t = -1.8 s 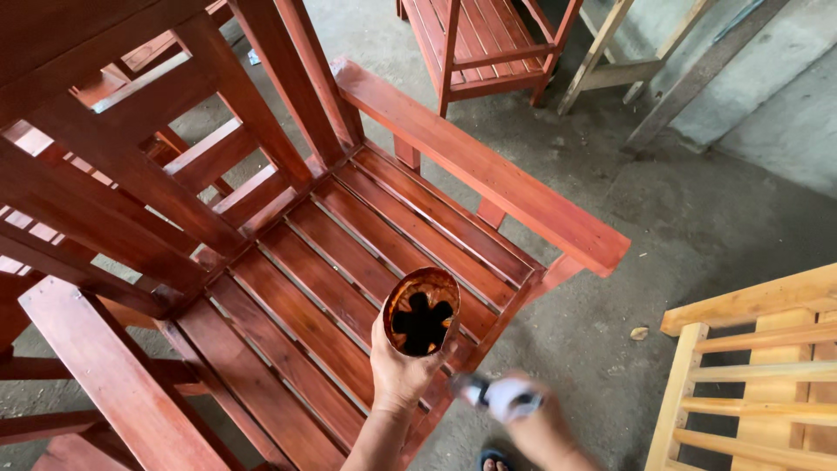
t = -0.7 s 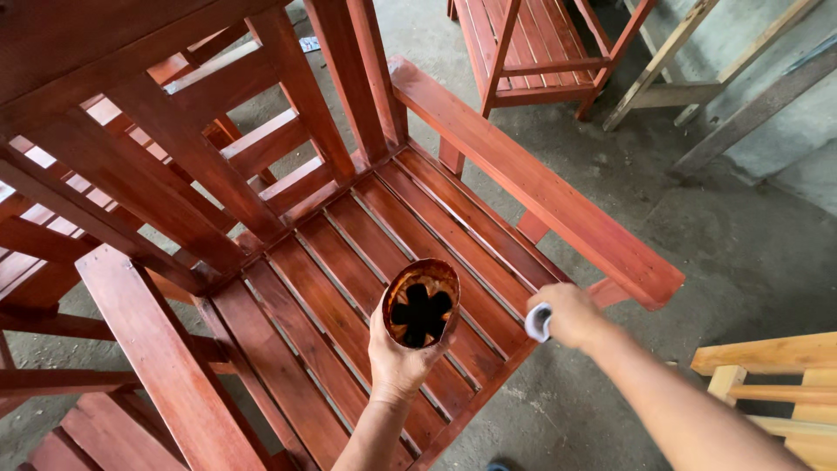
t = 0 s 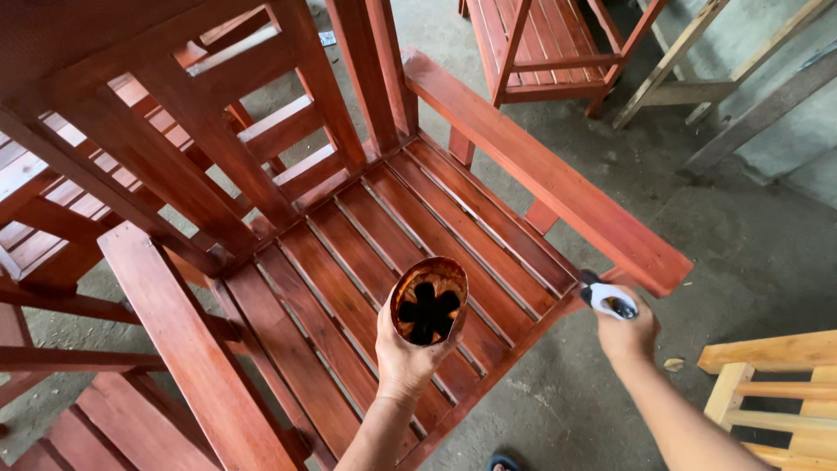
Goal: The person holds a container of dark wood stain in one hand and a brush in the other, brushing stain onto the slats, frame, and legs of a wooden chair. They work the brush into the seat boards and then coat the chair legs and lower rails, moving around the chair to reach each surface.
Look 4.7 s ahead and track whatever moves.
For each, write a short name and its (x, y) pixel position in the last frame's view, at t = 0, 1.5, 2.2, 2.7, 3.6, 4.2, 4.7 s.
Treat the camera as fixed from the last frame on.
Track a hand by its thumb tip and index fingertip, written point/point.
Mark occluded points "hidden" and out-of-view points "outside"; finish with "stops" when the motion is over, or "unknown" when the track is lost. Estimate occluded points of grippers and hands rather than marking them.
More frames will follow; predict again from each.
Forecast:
round container of dark stain: (429, 305) (421, 322) (379, 345) (385, 345) (424, 361) (432, 339) (445, 329)
paintbrush wrapped in white cloth: (604, 296) outside (477, 456) outside (447, 408) (481, 375) (624, 346)
left hand: (460, 326)/(409, 286) (452, 354)/(395, 304) (409, 373)/(351, 327) (413, 375)/(352, 330) (454, 404)/(404, 330) (458, 387)/(432, 325) (466, 373)/(429, 310)
right hand: (594, 300)/(600, 287) outside (485, 461)/(478, 449) outside (448, 428)/(437, 404) (487, 398)/(488, 379) (629, 334)/(631, 329)

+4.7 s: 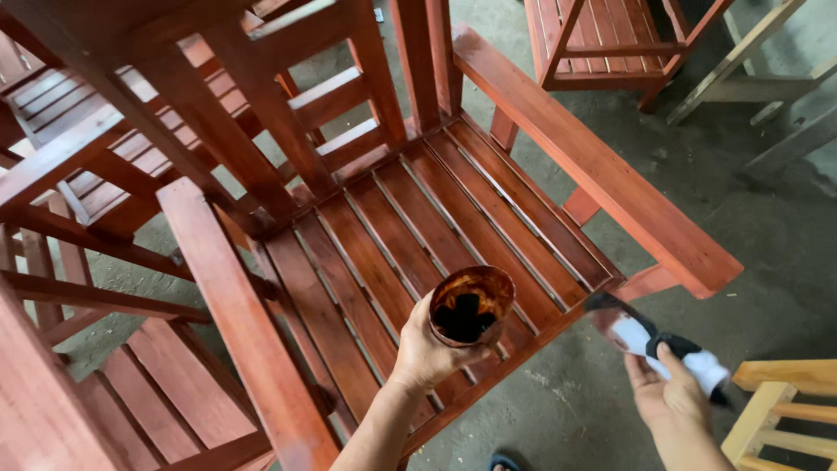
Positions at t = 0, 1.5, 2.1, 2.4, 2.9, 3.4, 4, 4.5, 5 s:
round container of dark stain: (471, 307) (455, 323) (452, 328) (456, 324) (464, 309) (462, 296) (464, 298) (450, 305) (457, 305)
paintbrush wrapped in white cloth: (654, 345) (492, 448) outside (488, 439) (517, 402) (626, 313) (582, 292) (580, 291) (592, 287)
left hand: (489, 351)/(457, 287) (471, 375)/(447, 308) (468, 380)/(442, 310) (472, 376)/(446, 305) (483, 355)/(457, 294) (484, 337)/(455, 283) (489, 336)/(458, 285) (475, 343)/(442, 293) (482, 341)/(452, 295)
right hand: (660, 334)/(663, 329) (483, 431)/(496, 423) (429, 448)/(435, 435) (477, 432)/(483, 421) (515, 405)/(516, 394) (629, 312)/(631, 300) (579, 292)/(573, 289) (588, 283)/(582, 285) (595, 298)/(589, 285)

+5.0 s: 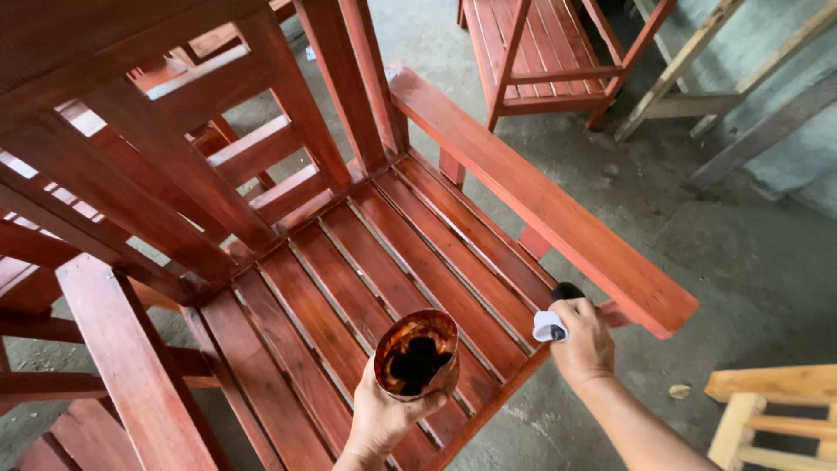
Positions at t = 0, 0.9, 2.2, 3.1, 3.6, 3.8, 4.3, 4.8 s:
round container of dark stain: (416, 356) (448, 347) (482, 313) (536, 315) (508, 309) (490, 305) (474, 267) (408, 243)
paintbrush wrapped in white cloth: (555, 318) (584, 349) (721, 326) (645, 377) (652, 369) (698, 369) (673, 315) (551, 207)
left hand: (443, 395)/(411, 343) (477, 394)/(438, 325) (514, 368)/(479, 296) (572, 372)/(535, 299) (545, 364)/(507, 296) (525, 357)/(486, 291) (514, 308)/(471, 255) (442, 275)/(403, 233)
right hand: (559, 329)/(552, 317) (579, 362)/(577, 351) (720, 313)/(758, 328) (635, 381)/(653, 373) (651, 371)/(661, 366) (698, 365)/(711, 361) (664, 306)/(706, 318) (540, 203)/(561, 201)

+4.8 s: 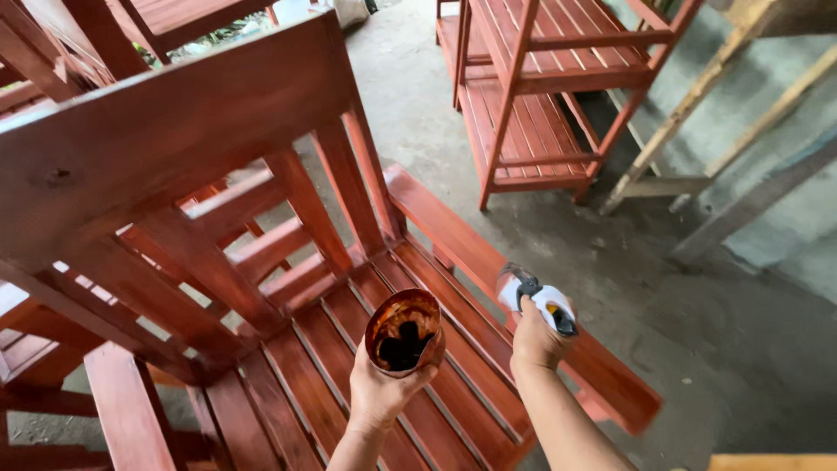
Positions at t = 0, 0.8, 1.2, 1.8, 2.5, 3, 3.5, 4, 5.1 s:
round container of dark stain: (403, 334) (351, 294) (359, 277) (377, 282) (436, 283) (401, 286) (359, 284) (346, 299) (504, 292)
paintbrush wrapped in white cloth: (535, 297) (457, 205) (410, 191) (439, 246) (581, 387) (575, 351) (457, 229) (397, 169) (578, 354)
left hand: (434, 366)/(399, 322) (379, 315)/(337, 286) (392, 289)/(345, 270) (411, 299)/(363, 276) (479, 307)/(420, 272) (442, 306)/(380, 276) (397, 297)/(342, 277) (382, 305)/(324, 296) (548, 318)/(494, 278)
right hand: (525, 293)/(544, 291) (451, 207)/(465, 201) (413, 197)/(404, 190) (443, 252)/(431, 240) (595, 400)/(584, 390) (575, 347)/(567, 352) (462, 237)/(449, 227) (387, 168)/(383, 163) (579, 363)/(574, 356)

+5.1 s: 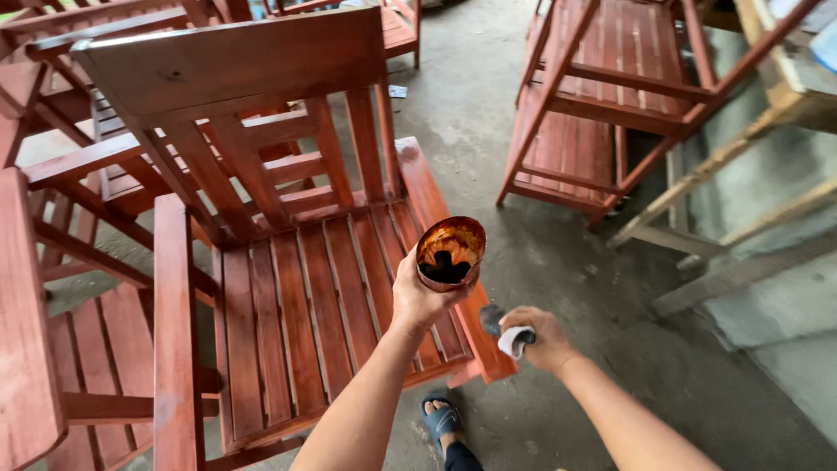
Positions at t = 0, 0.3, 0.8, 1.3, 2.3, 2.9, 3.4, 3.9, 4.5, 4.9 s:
round container of dark stain: (450, 255) (454, 272) (424, 280) (374, 264) (212, 264) (208, 223) (212, 225) (208, 227) (170, 217) (151, 200)
paintbrush wrapped in white cloth: (507, 334) (525, 380) (524, 252) (384, 281) (199, 244) (196, 202) (199, 205) (198, 198) (163, 186) (143, 170)
left hand: (472, 284)/(448, 244) (478, 301)/(450, 260) (448, 304)/(398, 258) (408, 285)/(358, 245) (244, 293)/(183, 242) (241, 240)/(181, 200) (245, 247)/(186, 205) (239, 246)/(184, 205) (200, 239)/(135, 196) (185, 225)/(115, 181)
right hand: (506, 341)/(503, 333) (524, 388)/(518, 379) (527, 267)/(526, 259) (385, 284)/(373, 276) (188, 259)/(186, 239) (192, 212)/(184, 198) (194, 214)/(184, 201) (192, 209)/(186, 193) (155, 193)/(143, 186) (144, 178)/(122, 166)

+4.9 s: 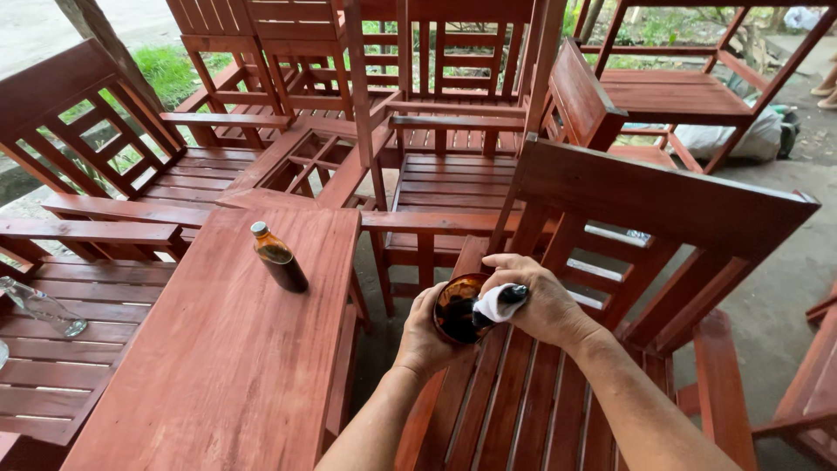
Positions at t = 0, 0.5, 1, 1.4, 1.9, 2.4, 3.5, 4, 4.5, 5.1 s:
round container of dark stain: (463, 310) (477, 351) (503, 374) (536, 446) outside outside outside outside outside outside
paintbrush wrapped in white cloth: (494, 305) (515, 352) (534, 402) outside outside outside outside outside outside outside
left hand: (476, 345)/(446, 283) (492, 385)/(460, 321) (519, 416)/(497, 347) outside/(529, 407) outside outside outside outside outside outside
right hand: (489, 309)/(482, 295) (507, 354)/(503, 344) (528, 419)/(527, 404) outside outside outside outside outside outside outside

